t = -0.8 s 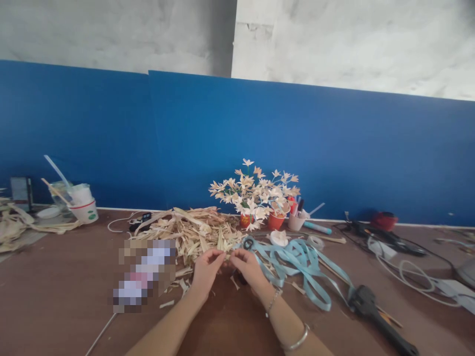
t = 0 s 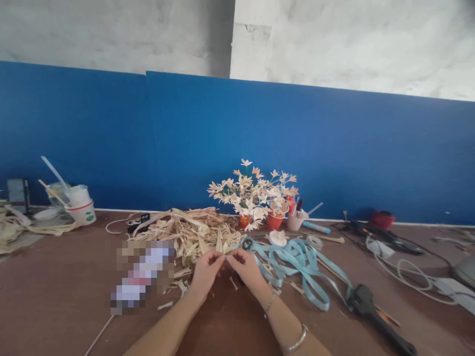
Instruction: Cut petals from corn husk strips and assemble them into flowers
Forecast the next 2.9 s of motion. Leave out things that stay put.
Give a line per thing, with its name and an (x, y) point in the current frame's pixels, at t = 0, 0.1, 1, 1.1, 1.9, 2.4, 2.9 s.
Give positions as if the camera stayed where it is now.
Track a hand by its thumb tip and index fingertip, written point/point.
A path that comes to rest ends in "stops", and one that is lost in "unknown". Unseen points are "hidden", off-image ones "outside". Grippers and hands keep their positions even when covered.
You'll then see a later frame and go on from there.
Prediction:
left hand: (226, 256)/(224, 261) (226, 256)/(225, 261) (220, 255)/(221, 258) (216, 251)/(218, 255) (224, 253)/(222, 259) (227, 256)/(226, 260) (227, 256)/(225, 264)
right hand: (227, 257)/(229, 263) (229, 259)/(229, 265) (238, 258)/(237, 262) (243, 254)/(240, 257) (232, 257)/(229, 258) (229, 254)/(232, 258) (233, 262)/(231, 251)

